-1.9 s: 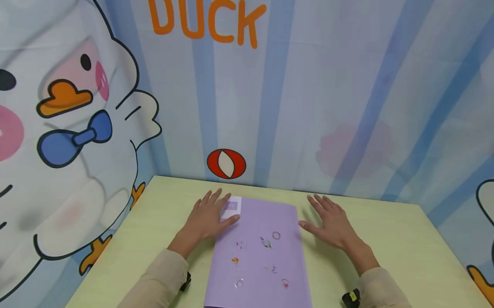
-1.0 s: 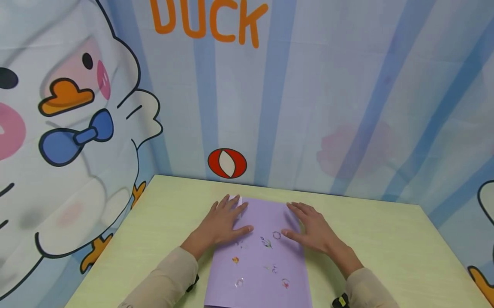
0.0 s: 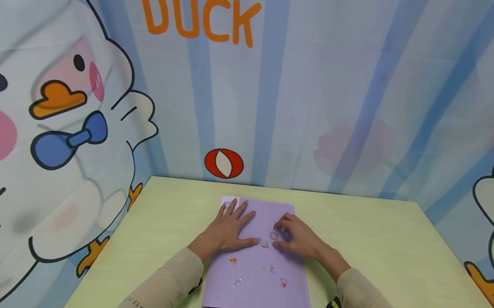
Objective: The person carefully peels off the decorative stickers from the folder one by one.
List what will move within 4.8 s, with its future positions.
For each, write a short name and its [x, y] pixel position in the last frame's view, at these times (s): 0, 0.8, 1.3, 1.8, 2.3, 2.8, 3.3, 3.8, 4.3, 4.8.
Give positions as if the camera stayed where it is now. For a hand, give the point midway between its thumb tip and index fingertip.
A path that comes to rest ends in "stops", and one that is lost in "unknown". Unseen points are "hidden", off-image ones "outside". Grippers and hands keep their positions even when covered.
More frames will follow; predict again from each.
round wreath sticker: [274, 236] [274, 237] [273, 237] [273, 238] [273, 239] [273, 239] [273, 238] [274, 237] [281, 227] [294, 216]
right hand: [272, 229] [272, 231] [272, 232] [272, 231] [272, 232] [273, 232] [274, 231] [275, 229] [282, 221] [290, 212]

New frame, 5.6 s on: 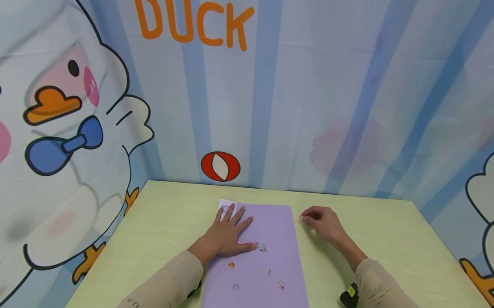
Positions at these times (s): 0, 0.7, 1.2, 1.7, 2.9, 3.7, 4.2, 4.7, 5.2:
round wreath sticker: [302, 217] [310, 218] [313, 217] [313, 218] hidden [313, 219] stops
right hand: [298, 212] [305, 212] [309, 212] [308, 212] [279, 216] [261, 237] stops

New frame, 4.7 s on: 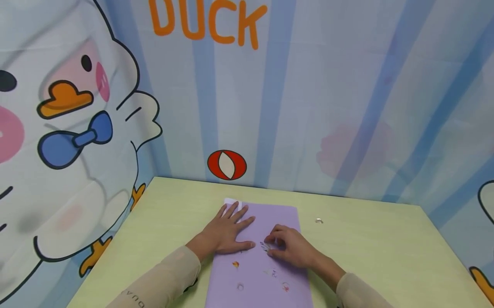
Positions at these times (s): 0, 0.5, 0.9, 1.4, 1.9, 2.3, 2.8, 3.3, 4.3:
purple flower sticker with green leaves: [265, 246] [265, 247] [265, 248] [264, 249] [265, 247] [270, 234] [279, 226] [297, 217] [322, 211]
right hand: [264, 240] [265, 240] [265, 241] [265, 243] [267, 239] [272, 231] [280, 222] [296, 211] [318, 207]

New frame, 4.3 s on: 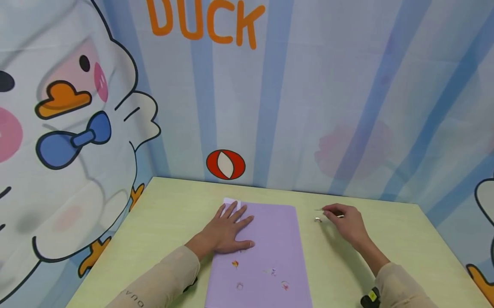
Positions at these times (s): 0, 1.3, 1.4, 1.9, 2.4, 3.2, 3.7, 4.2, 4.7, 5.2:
purple flower sticker with green leaves: [320, 210] [330, 219] stops
right hand: [317, 206] [329, 216] [329, 216] [330, 214] [318, 209] [286, 219] [276, 232] [269, 246] [267, 249] [268, 253]

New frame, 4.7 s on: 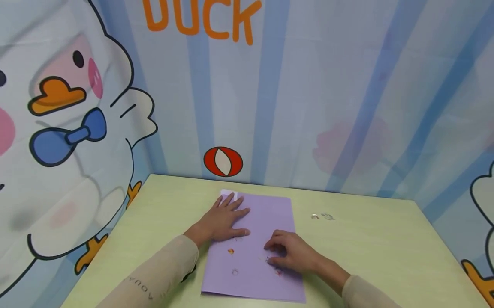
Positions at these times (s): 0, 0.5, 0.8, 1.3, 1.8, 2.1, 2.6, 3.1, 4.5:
pale floral sprig sticker: [265, 259] [265, 259] [265, 257] [264, 257] [264, 259] [266, 257] [268, 254] [277, 243] [312, 210]
right hand: [264, 247] [265, 250] [265, 250] [265, 250] [267, 251] [268, 249] [267, 244] [276, 235] [312, 206]

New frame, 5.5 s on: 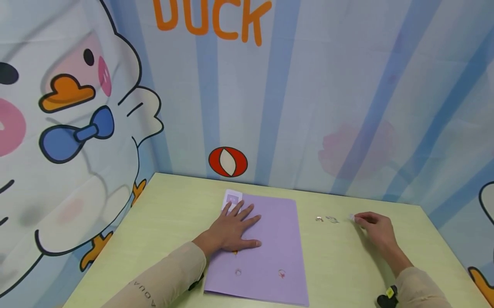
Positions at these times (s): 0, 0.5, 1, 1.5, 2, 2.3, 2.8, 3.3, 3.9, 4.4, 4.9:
right hand: [346, 212] [346, 214] [348, 213] [349, 213] [350, 212] [349, 212] [333, 207] [293, 229] [277, 262] stops

